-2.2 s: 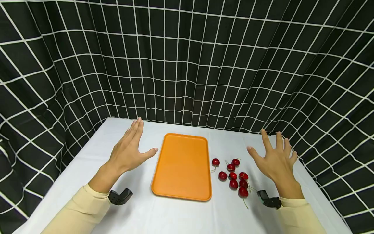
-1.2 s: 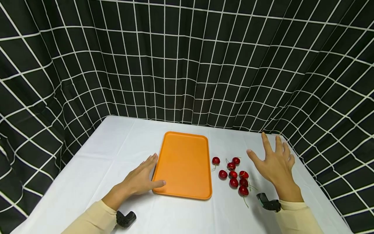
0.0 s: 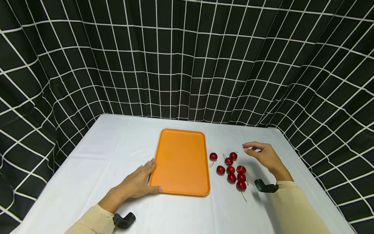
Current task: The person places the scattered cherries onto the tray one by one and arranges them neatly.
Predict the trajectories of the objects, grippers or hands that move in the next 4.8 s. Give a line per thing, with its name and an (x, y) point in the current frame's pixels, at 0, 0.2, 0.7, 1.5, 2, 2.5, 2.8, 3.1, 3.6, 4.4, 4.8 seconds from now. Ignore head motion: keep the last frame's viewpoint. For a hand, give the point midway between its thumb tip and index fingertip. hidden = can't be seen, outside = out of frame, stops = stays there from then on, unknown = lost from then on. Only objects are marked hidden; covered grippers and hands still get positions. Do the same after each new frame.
red cherry with stem: (230, 170) (230, 170) (230, 170) (233, 160) (215, 141) (194, 128) (187, 128) (180, 128) (175, 132) stops
right hand: (247, 147) (245, 159) (241, 169) (242, 162) (224, 143) (203, 130) (196, 130) (189, 130) (183, 133) (181, 132) (183, 128)

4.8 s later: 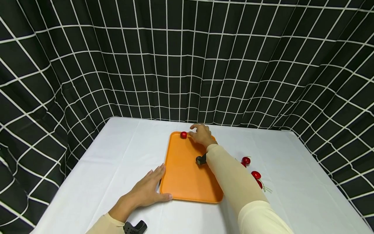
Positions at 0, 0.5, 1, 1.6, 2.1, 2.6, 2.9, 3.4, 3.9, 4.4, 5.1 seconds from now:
red cherry with stem: (256, 174) (256, 174) (256, 174) (256, 174) (256, 174) (256, 174) (255, 173) (256, 171) (254, 153) (220, 133) (190, 128)
right hand: (193, 130) (212, 124) (243, 130) (271, 164) (267, 175) (265, 178) (265, 179) (268, 175) (265, 156) (231, 136) (200, 129)

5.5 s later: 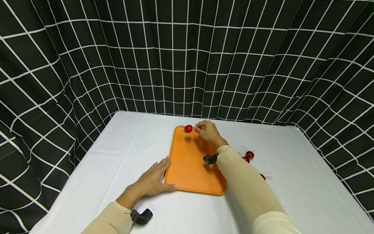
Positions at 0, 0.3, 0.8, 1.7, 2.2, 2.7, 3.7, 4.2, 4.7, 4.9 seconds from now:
right hand: (198, 129) (196, 133) (196, 136) (197, 134) (202, 124) (224, 118) (279, 158) (272, 175) stops

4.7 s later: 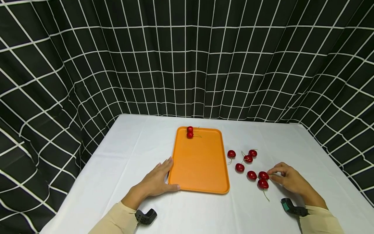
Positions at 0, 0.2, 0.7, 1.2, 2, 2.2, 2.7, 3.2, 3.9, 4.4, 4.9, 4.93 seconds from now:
red cherry with stem: (264, 176) (263, 175) (265, 161) (250, 143) (205, 125) (195, 127) (191, 138) (189, 141) stops
right hand: (272, 175) (274, 175) (276, 161) (261, 143) (215, 126) (206, 128) (200, 138) (199, 141) (199, 139) (207, 126) (242, 124) (245, 125)

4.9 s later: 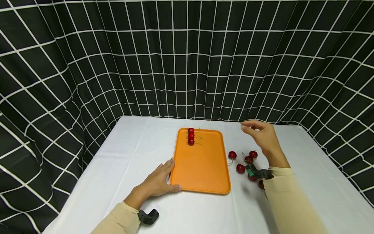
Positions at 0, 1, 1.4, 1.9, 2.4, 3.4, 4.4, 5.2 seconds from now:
red cherry with stem: (253, 155) (253, 155) (253, 155) (253, 155) (255, 152) (238, 123) (192, 141) (190, 147)
right hand: (246, 126) (261, 145) (258, 152) (258, 154) (262, 152) (248, 122) (202, 140) (198, 145)

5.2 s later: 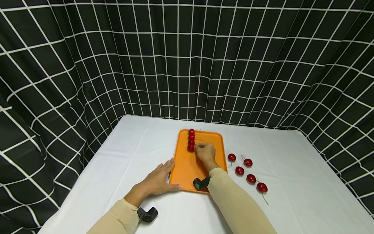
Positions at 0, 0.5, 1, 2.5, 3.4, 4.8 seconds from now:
red cherry with stem: (248, 162) (248, 162) (248, 162) (248, 162) (252, 169) (250, 152)
right hand: (199, 146) (199, 147) (202, 144) (248, 146) (258, 164) (259, 155)

